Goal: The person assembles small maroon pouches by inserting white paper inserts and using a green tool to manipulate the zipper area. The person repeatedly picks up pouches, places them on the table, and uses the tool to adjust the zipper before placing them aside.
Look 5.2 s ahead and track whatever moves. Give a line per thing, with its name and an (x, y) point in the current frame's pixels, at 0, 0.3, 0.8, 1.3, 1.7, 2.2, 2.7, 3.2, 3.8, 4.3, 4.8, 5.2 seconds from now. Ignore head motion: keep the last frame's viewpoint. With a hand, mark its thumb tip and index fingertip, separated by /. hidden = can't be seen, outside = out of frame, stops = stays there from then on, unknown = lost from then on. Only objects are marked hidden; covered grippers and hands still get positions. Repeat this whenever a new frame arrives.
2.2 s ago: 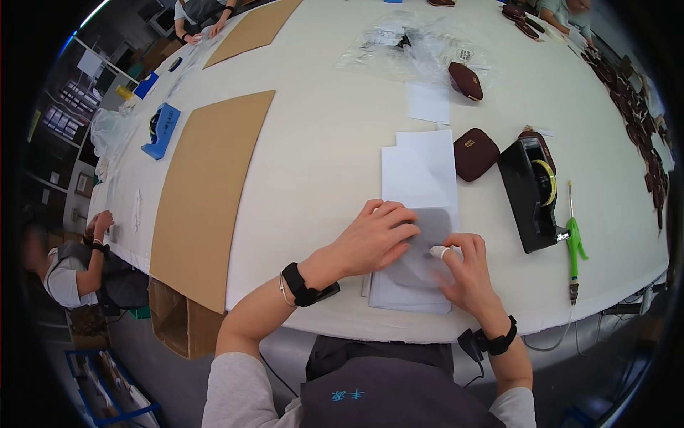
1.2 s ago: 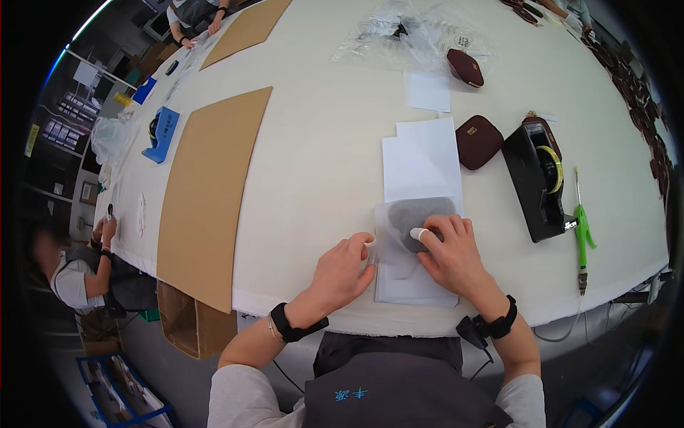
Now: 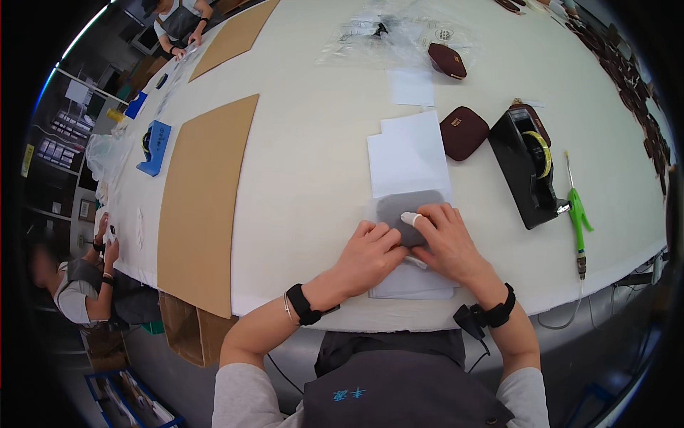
left hand: (396, 258)/(402, 250) (403, 253)/(401, 248) (404, 252)/(402, 246) (400, 251)/(401, 245) (399, 252)/(402, 246) (399, 253)/(403, 245) (400, 250)/(403, 243) (400, 248)/(404, 241) (402, 248)/(401, 238) (380, 237)/(372, 234) (380, 236)/(370, 233) (370, 237)/(363, 238)
right hand: (419, 247)/(410, 219) (436, 245)/(440, 209) (447, 235)/(458, 211) (440, 236)/(449, 220) (442, 231)/(450, 217) (441, 221)/(453, 208) (455, 229)/(458, 215) (440, 287)/(436, 263) (429, 232)/(432, 224) (437, 223)/(441, 210) (467, 216)/(465, 206) (422, 252)/(413, 237)

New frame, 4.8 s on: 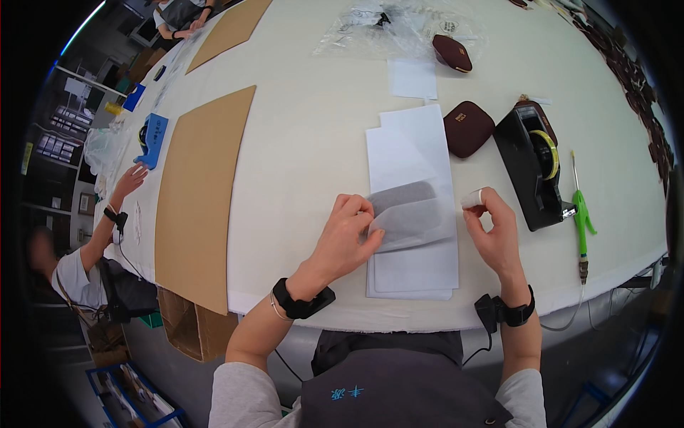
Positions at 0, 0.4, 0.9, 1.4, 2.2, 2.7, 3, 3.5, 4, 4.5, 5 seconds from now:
left hand: (378, 234)/(369, 231) (369, 234)/(361, 235) (392, 269)/(402, 238) (372, 238)/(354, 205) (368, 229)/(353, 203) (371, 233)/(352, 200) (370, 233)/(352, 200) (370, 234)/(354, 201) stops
right hand: (469, 216)/(468, 206) (422, 251)/(413, 236) (419, 255)/(410, 234) (419, 260)/(408, 238) (417, 263)/(406, 238) (444, 211)/(452, 183) (446, 208)/(450, 178) (442, 211)/(445, 180) (440, 211)/(441, 186) (445, 207)/(444, 178) (445, 210)/(441, 187)

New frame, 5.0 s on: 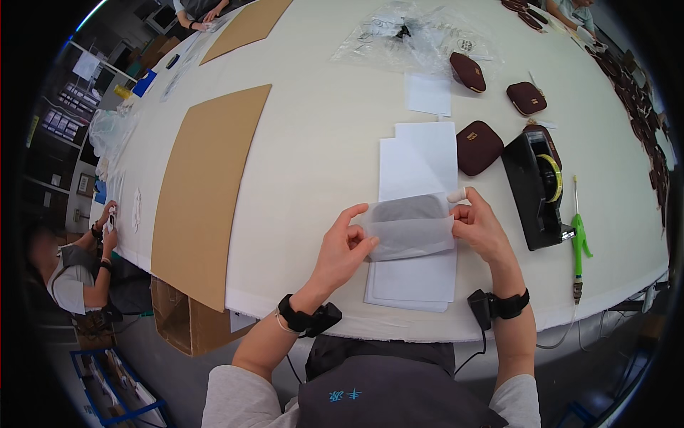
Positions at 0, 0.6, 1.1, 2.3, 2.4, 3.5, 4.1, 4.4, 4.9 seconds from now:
left hand: (374, 241)/(367, 210) (376, 230)/(374, 206) (377, 231)/(372, 204) (389, 266)/(400, 235) (388, 266)/(399, 237) (394, 266)/(404, 236) (400, 266)/(410, 236) (398, 266)/(408, 236) (404, 222)/(402, 192)
right hand: (450, 225)/(448, 202) (454, 227)/(453, 209) (424, 262)/(418, 239) (554, 227)/(559, 216) (555, 228)/(563, 221) (476, 237)/(491, 221) (423, 219)/(428, 194) (424, 208)/(429, 179) (482, 205)/(484, 190)

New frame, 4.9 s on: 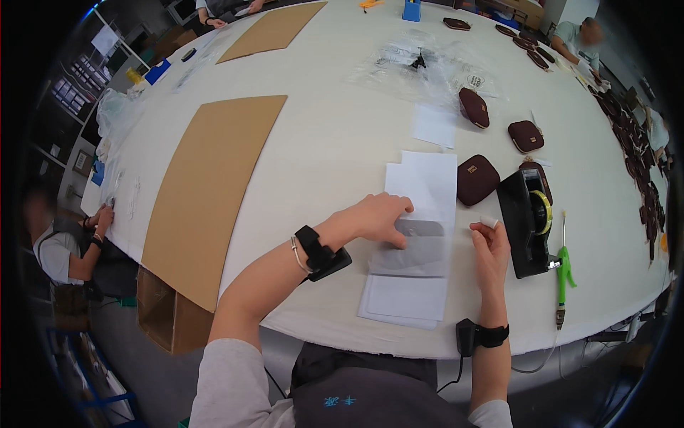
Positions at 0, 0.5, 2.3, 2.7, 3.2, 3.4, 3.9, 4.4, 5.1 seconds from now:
pouch wrapped in white tissue paper: (410, 246) (351, 213) (198, 169) stops
maroon zip pouch: (477, 180) (477, 180) (465, 122) (489, 259) (502, 369) (487, 377) (470, 378) (475, 381) (487, 386)
green air blow gun: (564, 270) (564, 270) (564, 270) (564, 267) outside outside outside outside outside
left hand: (403, 243)/(403, 215) (337, 203)/(339, 206) (438, 154)/(439, 144) (467, 251)/(484, 256) (475, 377)/(486, 355) (462, 379)/(472, 363) (443, 374)/(456, 362) (461, 357)/(457, 366) (481, 360)/(469, 374)
right hand: (476, 233)/(479, 220) (474, 237)/(474, 226) (484, 145)/(496, 134) (563, 289)/(574, 267) outside outside outside outside outside

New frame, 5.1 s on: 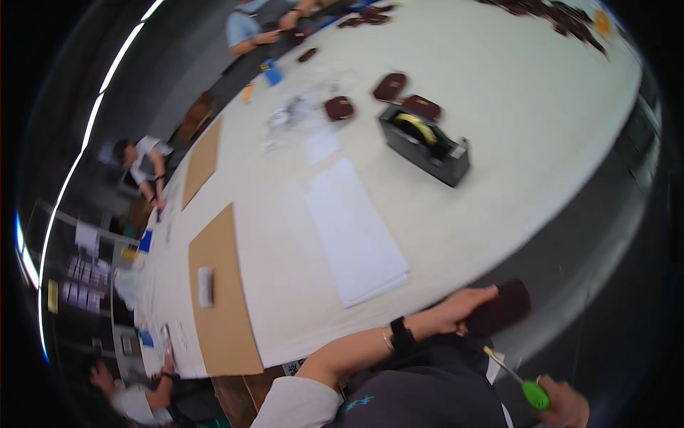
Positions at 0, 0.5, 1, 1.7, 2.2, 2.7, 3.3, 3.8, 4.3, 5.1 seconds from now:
maroon zip pouch: (498, 308) (226, 191) (179, 166) (179, 166) hidden hidden hidden hidden hidden hidden
maroon zip pouch: (339, 108) (339, 108) (335, 111) (317, 146) (502, 297) (487, 310) (490, 332) (485, 329) (476, 318) (471, 322)
green air blow gun: (535, 395) (532, 288) (503, 287) (512, 306) (546, 392) (527, 385) (534, 351) (546, 355) (534, 373) (518, 371)
left hand: (492, 288)/(496, 308) (219, 196)/(236, 192) (331, 99)/(319, 101) (309, 156)/(340, 137) (501, 269)/(524, 287) (487, 277)/(507, 306) (497, 299)/(512, 325) (498, 303)/(517, 316) (484, 287)/(504, 300) (484, 295)/(500, 306)
right hand: (530, 412)/(537, 392) (531, 324)/(526, 301) (501, 316)/(503, 300) (505, 326)/(508, 306) (538, 404)/(551, 386) (531, 398)/(539, 383) (522, 364)/(540, 349) (530, 369)/(546, 353) (531, 392)/(540, 376) (520, 390)/(527, 375)

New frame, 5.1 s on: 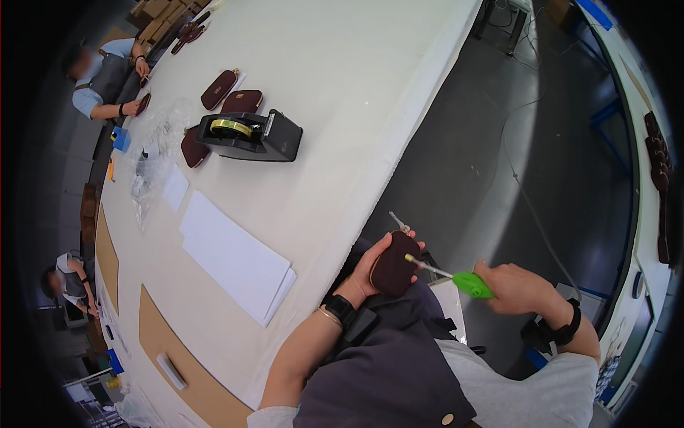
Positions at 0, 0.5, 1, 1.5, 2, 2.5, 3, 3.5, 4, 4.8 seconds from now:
maroon zip pouch: (394, 263) (394, 264) (393, 263) (392, 264) (394, 261) (396, 261) (405, 258) (119, 236) (99, 245) (99, 245)
maroon zip pouch: (195, 147) (195, 147) (195, 147) (195, 147) (195, 147) (195, 147) (195, 147) (195, 147) (203, 142) (394, 262)
green air blow gun: (471, 285) (472, 278) (483, 283) (469, 283) (483, 294) (466, 289) (508, 219) (461, 205) (471, 220) (513, 246)
left hand: (390, 232)/(414, 233) (386, 232)/(415, 234) (384, 232)/(413, 234) (383, 231)/(412, 234) (381, 229)/(409, 232) (392, 235)/(412, 238) (389, 244)/(425, 229) (99, 274)/(107, 258) (211, 132)/(191, 141) (361, 222)/(416, 217)
right hand: (485, 301)/(483, 284) (485, 294)/(485, 277) (496, 296)/(494, 283) (479, 299)/(478, 282) (491, 311)/(489, 295) (474, 303)/(471, 289) (499, 243)/(502, 227) (468, 238)/(464, 218) (472, 245)/(465, 223) (504, 271)/(509, 254)

